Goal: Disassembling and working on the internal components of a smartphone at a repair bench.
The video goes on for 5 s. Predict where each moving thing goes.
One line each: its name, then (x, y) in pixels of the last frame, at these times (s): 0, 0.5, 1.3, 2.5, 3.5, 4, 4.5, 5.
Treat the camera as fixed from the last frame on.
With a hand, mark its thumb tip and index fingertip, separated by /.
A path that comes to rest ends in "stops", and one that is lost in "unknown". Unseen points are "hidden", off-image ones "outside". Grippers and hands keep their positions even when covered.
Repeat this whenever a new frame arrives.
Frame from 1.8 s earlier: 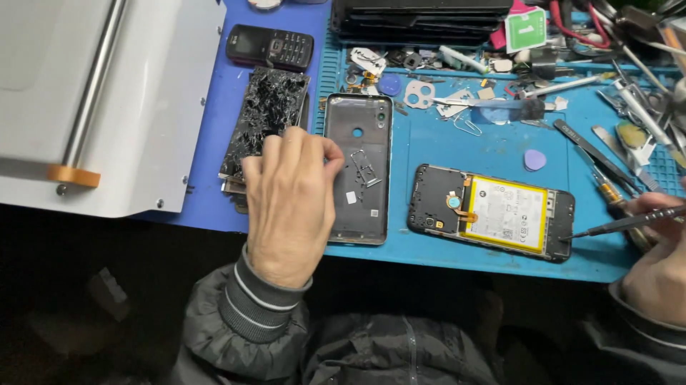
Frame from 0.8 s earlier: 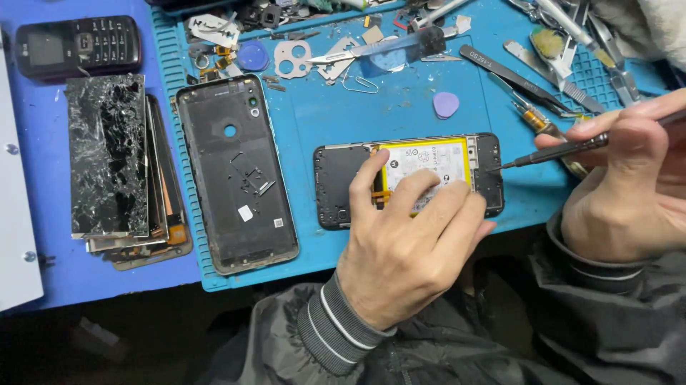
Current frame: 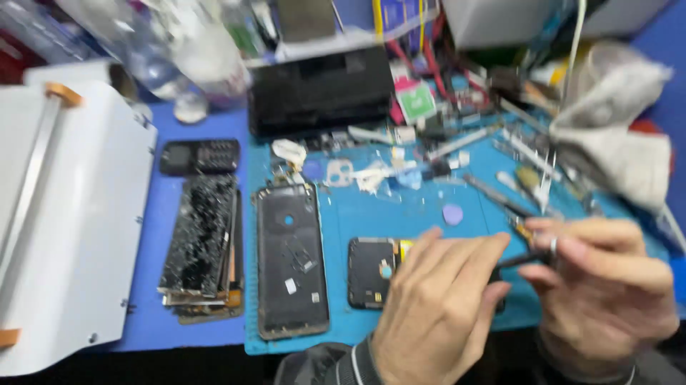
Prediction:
thin dark precision screwdriver with silver cap: (520, 259) (498, 251) (495, 257) (512, 245) (584, 253) (620, 247) (574, 221) (539, 222)
left hand: (498, 291)/(499, 242) (514, 284)/(474, 251) (460, 263)/(457, 265) (462, 262)/(463, 267) (363, 256)/(366, 251) (295, 260)/(273, 242) (482, 287)/(471, 246) (492, 272)/(486, 231)
right hand: (531, 268)/(583, 253) (514, 254)/(553, 241) (506, 241)/(535, 227) (530, 237)/(552, 215) (641, 238)/(640, 220) outside/(646, 221) (602, 202)/(611, 193) (555, 219)/(598, 204)

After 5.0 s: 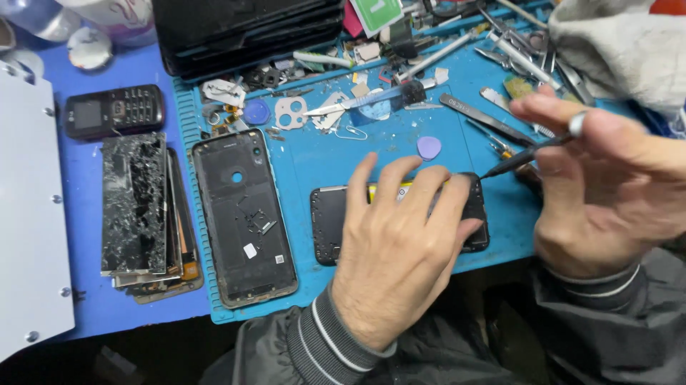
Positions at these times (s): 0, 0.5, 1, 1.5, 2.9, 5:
thin dark precision screwdriver with silver cap: (531, 154) (474, 152) (478, 147) (478, 154) (557, 151) (623, 153)
left hand: (473, 222)/(464, 174) (485, 177)/(462, 157) (425, 188)/(435, 173) (429, 180)/(435, 179) (446, 178)/(445, 194) (323, 245)/(304, 222)
right hand: (551, 147)/(610, 122) (499, 145)/(522, 133) (491, 136)/(510, 95) (506, 127)/(521, 103) (608, 118)/(678, 86) (665, 136)/(633, 120)

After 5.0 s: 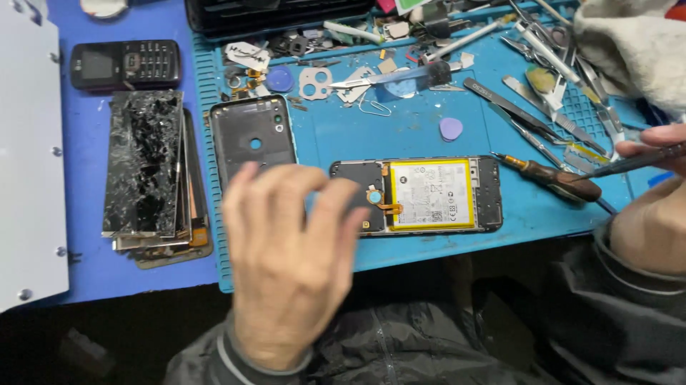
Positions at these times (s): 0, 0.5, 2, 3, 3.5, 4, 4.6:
thin dark precision screwdriver with silver cap: (641, 160) (575, 142) (611, 167) hidden hidden hidden hidden
black and blue handled screwdriver: hidden hidden outside (609, 131) (566, 108) (543, 128) (566, 132)
left hand: (359, 209)/(348, 182) (493, 226)/(465, 160) (491, 239)/(475, 162) (501, 241)/(490, 162) (546, 163)/(586, 90) (532, 185)/(522, 111) (467, 162)/(469, 162)
right hand: (684, 146)/(654, 129) (573, 157)/(580, 124) outside (598, 146)/outside (542, 141)/(619, 103) (552, 133)/(609, 100) (571, 123)/(657, 101)

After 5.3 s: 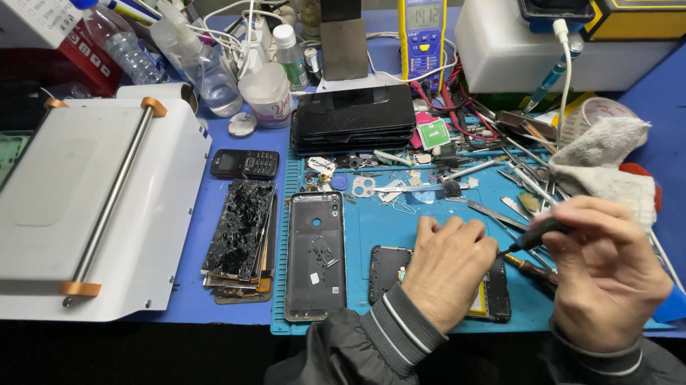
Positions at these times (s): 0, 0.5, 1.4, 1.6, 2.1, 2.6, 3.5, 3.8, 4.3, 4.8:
black and blue handled screwdriver: (538, 233) (548, 233) (547, 242) (546, 228) (543, 234) (549, 232) (613, 245) (614, 245) (623, 224) (616, 172)
left hand: (479, 259)/(482, 260) (483, 258)/(482, 262) (481, 259)/(481, 264) (478, 258)/(480, 263) (485, 261)/(481, 268) (482, 261)/(479, 267) (487, 258)/(483, 276) (449, 260)/(449, 263) (309, 259)/(306, 253) (473, 299)/(473, 261)
right hand: (544, 237)/(569, 216) (556, 235)/(592, 213) (548, 233)/(595, 219) (582, 225)/(581, 196) (565, 231)/(578, 206) (549, 242)/(579, 210) (644, 243)/(648, 209) (651, 244)/(652, 207) (636, 225)/(639, 199) unknown

